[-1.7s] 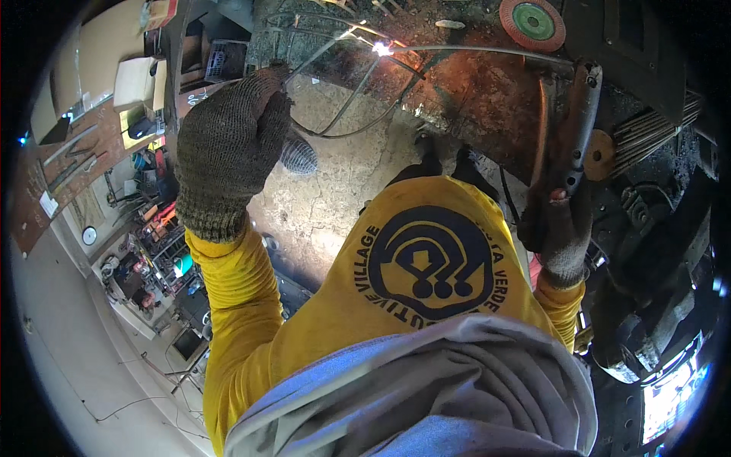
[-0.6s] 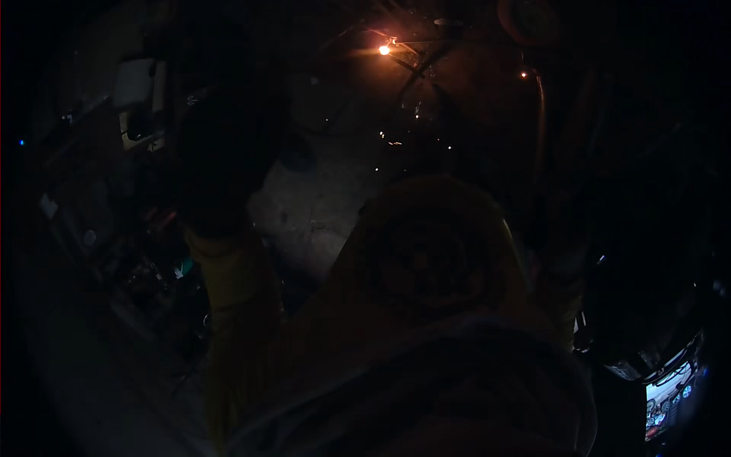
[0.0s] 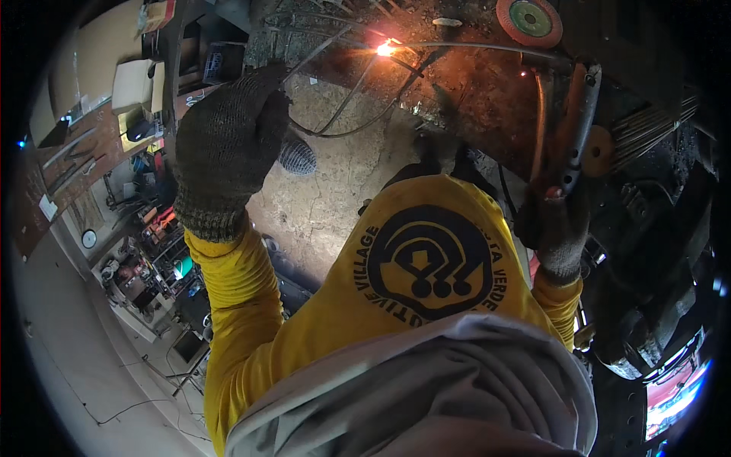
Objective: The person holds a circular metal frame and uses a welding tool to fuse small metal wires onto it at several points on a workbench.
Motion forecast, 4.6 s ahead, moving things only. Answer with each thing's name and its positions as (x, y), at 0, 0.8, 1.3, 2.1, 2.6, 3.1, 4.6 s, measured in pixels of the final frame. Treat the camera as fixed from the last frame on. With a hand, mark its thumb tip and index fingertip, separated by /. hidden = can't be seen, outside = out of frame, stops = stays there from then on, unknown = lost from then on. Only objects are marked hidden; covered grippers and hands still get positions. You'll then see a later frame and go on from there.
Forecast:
welding electrode holder: (577, 131) (567, 127) (614, 157) (621, 414) (611, 340) (612, 329) (583, 313)
curved metal wire piece: (318, 50) hidden hidden (263, 36) (329, 112) (337, 113) (447, 82)
left hand: (281, 100)/(281, 67) (259, 106)/(249, 80) (273, 98)/(269, 69) (208, 72)/(220, 47) (289, 133)/(299, 118) (297, 138)/(302, 120) (324, 85)/(293, 54)
right hand: (553, 181)/(543, 176) (544, 191)/(545, 168) (563, 206)/(567, 182) (611, 401)/(620, 398) (625, 355)/(619, 355) (610, 307)/(614, 339) (452, 126)/(469, 102)

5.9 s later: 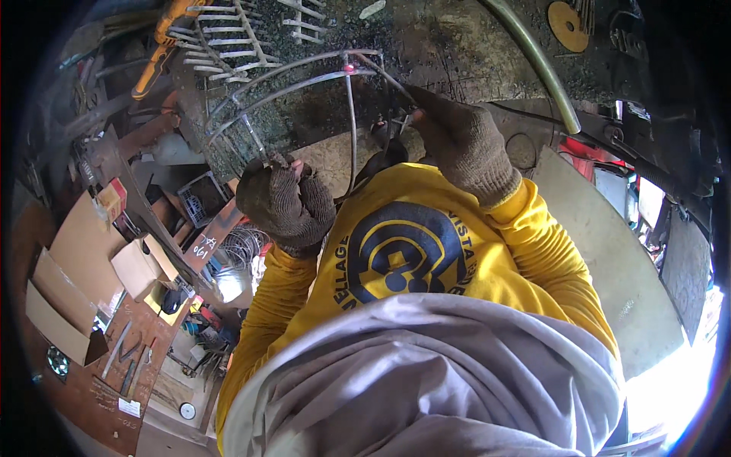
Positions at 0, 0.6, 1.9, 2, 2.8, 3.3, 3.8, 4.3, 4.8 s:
welding electrode holder: (651, 177) (651, 177) (651, 177) (651, 177) (651, 177) (651, 177) (651, 177) (679, 189) (669, 163)
circular metal wire frame: (306, 114) (299, 116) (306, 129) (304, 129) (302, 128) (288, 145) (307, 117) stops
curved metal wire piece: (394, 82) (453, 94) (280, 220) (280, 221) (260, 219) (243, 251) (266, 232) (326, 260) (368, 226)
left hand: (300, 175)/(285, 152) (304, 175)/(286, 156) (277, 195)/(270, 178) (275, 201)/(266, 181) (273, 207)/(279, 192) (227, 203)/(242, 196) (264, 193)/(275, 175) (294, 203)/(307, 192) (369, 239)/(377, 217)
right hand: (418, 116)/(411, 90) (467, 119)/(455, 94) (371, 83)/(354, 48) (370, 84)/(355, 47) (476, 92)/(511, 33) (449, 169)/(466, 134) (440, 186)/(447, 159) (632, 144)/(643, 158) (635, 119)/(639, 124)

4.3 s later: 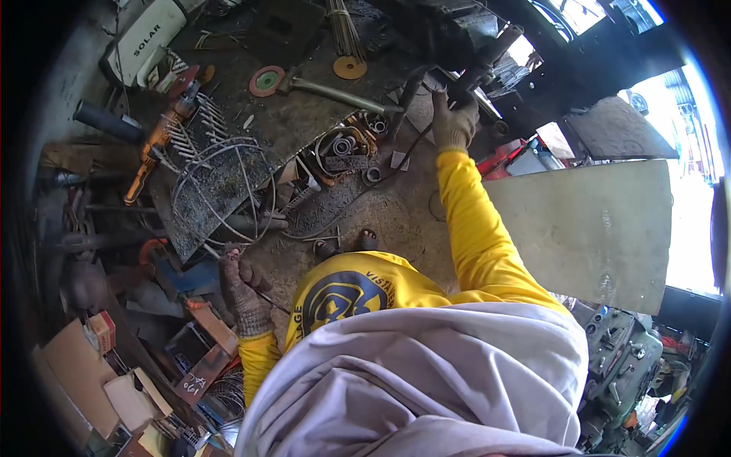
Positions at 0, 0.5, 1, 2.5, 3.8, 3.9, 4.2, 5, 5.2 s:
curved metal wire piece: (260, 295) (270, 234) (177, 267) hidden (178, 184) stops
small white chalk piece: (248, 121) (248, 121) (248, 121) (271, 99) (289, 215) (283, 224) (256, 247) (240, 266) (238, 265)
T-shaped metal gauge: hidden hidden hidden (184, 195) (180, 209) (179, 210) (183, 207) (188, 213) (192, 211)
left hand: (229, 256)/(238, 250) (288, 269)/(288, 249) (198, 275)/(198, 262) (172, 195)/(173, 180) (169, 217)/(179, 210) (169, 217)/(179, 207) (180, 215)/(187, 203) (187, 221)/(190, 219) (193, 219)/(198, 216)
right hand: (441, 90)/(465, 92) (450, 81)/(463, 84) (394, 120)/(398, 108) (283, 99)/(293, 96) (304, 220)/(302, 212) (299, 227)/(297, 219) (270, 253)/(269, 244) (249, 275)/(252, 265) (247, 273)/(251, 263)

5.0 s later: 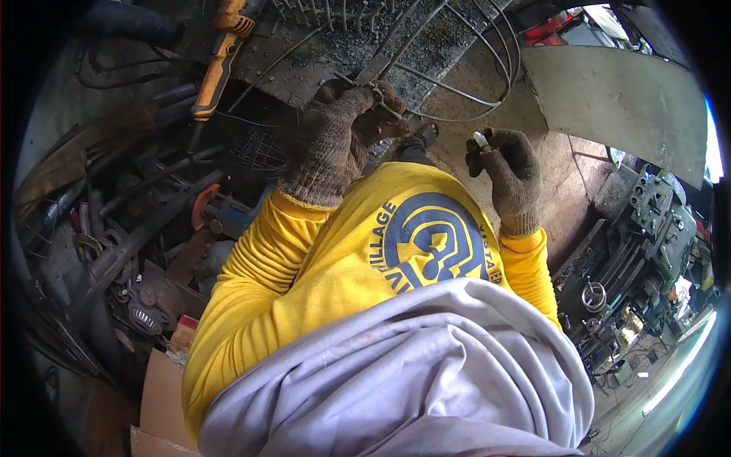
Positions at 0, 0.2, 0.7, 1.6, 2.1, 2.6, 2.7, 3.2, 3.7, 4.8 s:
small white chalk piece: (481, 139) (475, 138) (481, 101) (476, 87) (478, 90) (479, 98) (479, 98) (473, 100) (471, 65) hidden
T-shaped metal gauge: (368, 80) (371, 76) (405, 65) (421, 61) (435, 61) (422, 70) (423, 69) (432, 66) (431, 66) (439, 73)
left hand: (366, 93)/(376, 87) (375, 88)/(386, 82) (402, 81)/(418, 79) (419, 78)/(435, 79) (434, 81)/(419, 62) (400, 81)/(403, 74) (399, 80)/(404, 73) (412, 78)/(413, 73) (412, 78)/(418, 75) (425, 88)/(419, 81)
right hand: (485, 150)/(483, 136) (484, 147)/(482, 133) (477, 116)/(481, 105) (475, 103)/(479, 94) (476, 104)/(477, 94) (474, 112)/(477, 99) (473, 114)/(476, 100) (469, 115)/(472, 102) (461, 77)/(468, 73) (456, 83)/(462, 82)

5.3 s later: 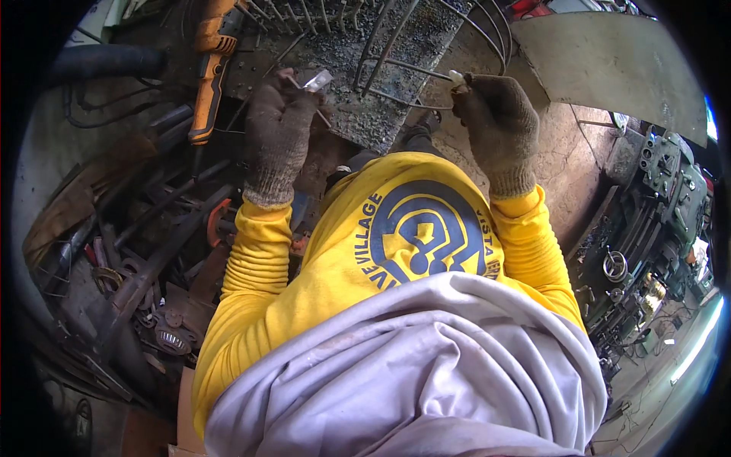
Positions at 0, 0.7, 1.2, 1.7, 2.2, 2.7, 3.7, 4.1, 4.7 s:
curved metal wire piece: (280, 59) (280, 59) (280, 59) (280, 59) (280, 59) (280, 59) hidden hidden (333, 127)
small white chalk piece: (457, 79) outside outside outside outside outside outside stops
T-shaped metal gauge: (313, 86) (299, 89) (289, 91) (289, 91) (289, 91) (289, 91) hidden hidden hidden
left hand: (310, 92)/(302, 79) (285, 86)/(267, 72) (232, 149)/(218, 148) (233, 75)/(223, 77) (232, 64)/(224, 66) (250, 113)/(236, 114) (242, 89)/(235, 81) (234, 121)/(230, 105) (321, 163)/(313, 150)
right hand: (460, 92)/(467, 85) outside outside outside outside outside outside outside outside

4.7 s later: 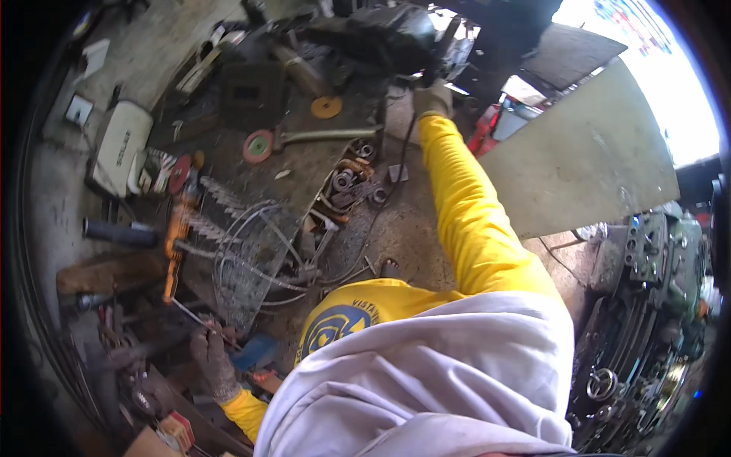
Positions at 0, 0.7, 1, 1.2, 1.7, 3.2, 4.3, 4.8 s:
welding electrode holder: (440, 55) (396, 186) (231, 355) (219, 383) (260, 362) (220, 385) (184, 332) (185, 306)
curved metal wire piece: (200, 320) (316, 258) (319, 283) (322, 299) (327, 334) (423, 317) (328, 314) (255, 290)
left hand: (216, 330)/(216, 322) (316, 296)/(310, 268) (291, 334)/(301, 305) (270, 348)/(281, 319) (288, 343)/(287, 320) (277, 373)/(270, 346) (240, 320)/(234, 309) (221, 294)/(235, 283)
right hand: (414, 78)/(433, 81) (365, 220)/(387, 188) (278, 329)/(288, 301) (269, 352)/(265, 339) (334, 335)/(314, 315) (405, 312)/(394, 308) (349, 320)/(343, 321) (287, 323)/(289, 310)

